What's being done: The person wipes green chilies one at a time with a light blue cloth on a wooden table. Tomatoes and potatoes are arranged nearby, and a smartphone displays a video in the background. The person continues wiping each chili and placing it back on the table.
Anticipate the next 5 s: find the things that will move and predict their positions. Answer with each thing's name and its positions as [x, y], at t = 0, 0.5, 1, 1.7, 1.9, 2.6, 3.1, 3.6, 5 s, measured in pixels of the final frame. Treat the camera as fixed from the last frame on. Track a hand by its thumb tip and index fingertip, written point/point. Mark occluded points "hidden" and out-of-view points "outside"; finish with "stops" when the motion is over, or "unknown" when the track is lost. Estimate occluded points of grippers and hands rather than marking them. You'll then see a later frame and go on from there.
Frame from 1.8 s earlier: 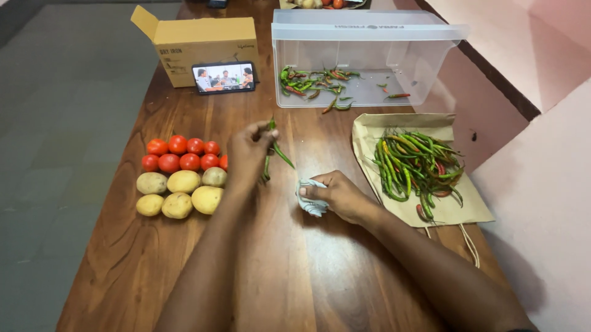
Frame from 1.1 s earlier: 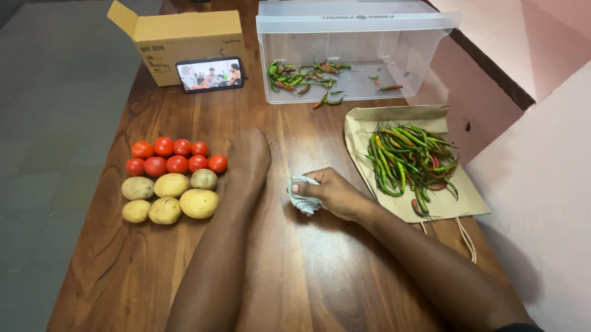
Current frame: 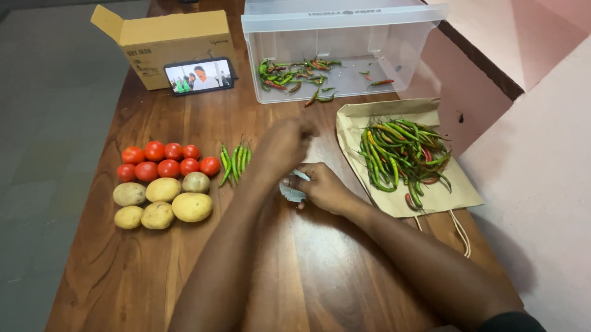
light blue cloth: [293, 187] [291, 176] [292, 176] [302, 173] [291, 175] [293, 183] [294, 183] [293, 184] [288, 184]
yellow-green chili with red tip: hidden hidden [392, 120] [315, 173] [292, 187] [281, 173] [291, 183] [274, 170] [290, 201]
left hand: [305, 139]/[313, 132] [365, 119]/[372, 116] [374, 109]/[376, 107] [300, 160]/[304, 149] [283, 172]/[284, 162] [267, 167]/[267, 162] [279, 175]/[278, 159] [262, 162]/[261, 157] [276, 170]/[277, 173]
right hand: [285, 181]/[285, 188] [285, 175]/[288, 185] [288, 175]/[290, 184] [312, 147]/[296, 150] [303, 156]/[285, 166] [284, 184]/[286, 189] [290, 176]/[283, 182] [283, 182]/[282, 186] [284, 186]/[277, 175]

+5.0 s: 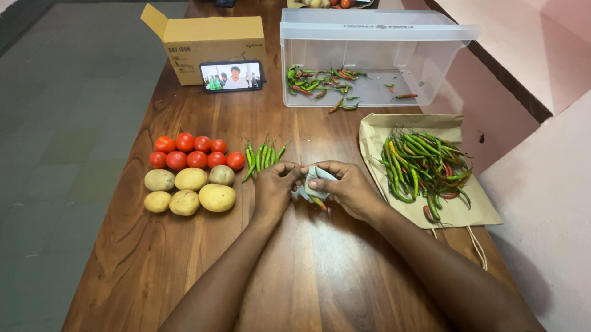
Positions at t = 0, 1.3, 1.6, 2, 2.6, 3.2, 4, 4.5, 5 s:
light blue cloth: [316, 183] [315, 182] [318, 183] [316, 183] [318, 185] [317, 184] [320, 169] [316, 181] [315, 187]
yellow-green chili with red tip: [317, 199] [311, 190] [316, 193] [317, 193] [301, 175] [300, 174] [310, 183] [321, 192] [298, 176]
left hand: [305, 168]/[305, 171] [306, 166]/[303, 170] [308, 167]/[306, 169] [307, 169]/[308, 166] [293, 157]/[292, 160] [292, 156]/[293, 158] [296, 159]/[301, 157] [311, 171]/[311, 165] [289, 158]/[291, 157]
right hand: [313, 183]/[306, 173] [314, 178]/[304, 170] [312, 181]/[312, 172] [311, 177]/[310, 170] [310, 184]/[309, 176] [310, 182]/[308, 175] [335, 155]/[321, 156] [319, 175]/[313, 169] [309, 186]/[306, 178]

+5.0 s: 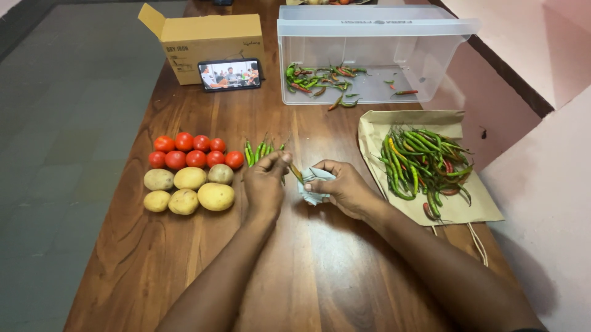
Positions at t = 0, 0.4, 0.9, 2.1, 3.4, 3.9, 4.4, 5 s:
light blue cloth: [315, 185] [316, 184] [317, 183] [316, 183] [320, 173] [324, 162] [315, 175] [314, 178]
yellow-green chili with red tip: [297, 174] [292, 171] [291, 170] [312, 188] [295, 167] [309, 186] [313, 188] [321, 191]
left hand: [288, 157]/[290, 156] [278, 150]/[282, 149] [270, 148]/[275, 149] [303, 163]/[306, 161] [279, 150]/[282, 149] [298, 159]/[301, 157] [310, 169]/[309, 161] [305, 166]/[305, 162]
right hand: [309, 185]/[306, 176] [310, 184]/[306, 175] [310, 183]/[306, 175] [311, 180]/[308, 170] [323, 161]/[316, 159] [335, 152]/[328, 149] [321, 172]/[320, 157] [315, 173]/[313, 164]

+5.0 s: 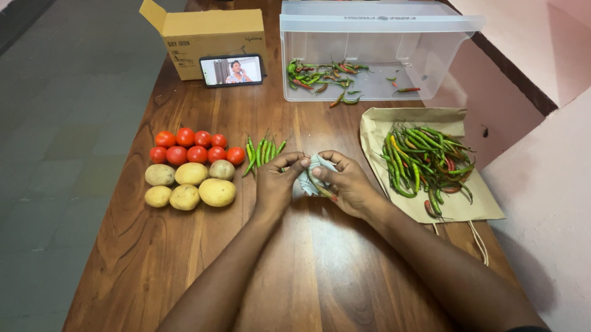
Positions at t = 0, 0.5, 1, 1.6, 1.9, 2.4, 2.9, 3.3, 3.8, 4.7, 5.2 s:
light blue cloth: [316, 175] [319, 176] [320, 177] [321, 182] [318, 174] [318, 179] [317, 175] [316, 175] [323, 172] [320, 180] [315, 193]
yellow-green chili with red tip: [322, 188] [324, 194] [315, 181] [284, 159] [294, 170] [315, 184] [311, 184] [313, 190] [324, 192] [290, 165] [274, 169]
left hand: [306, 163]/[307, 159] [307, 163]/[307, 161] [296, 155]/[295, 155] [253, 141]/[259, 141] [269, 142]/[274, 142] [295, 154]/[299, 157] [302, 157]/[302, 156] [302, 158]/[299, 155] [307, 164]/[307, 164] [274, 141]/[272, 141] [281, 138]/[275, 136]
right hand: [317, 170]/[314, 161] [317, 172]/[317, 159] [314, 175]/[313, 160] [316, 175]/[308, 170] [326, 156]/[316, 159] [324, 156]/[313, 164] [320, 162]/[311, 157] [317, 168]/[310, 162] [316, 171]/[315, 160] [310, 180]/[307, 173] [310, 197]/[303, 189]

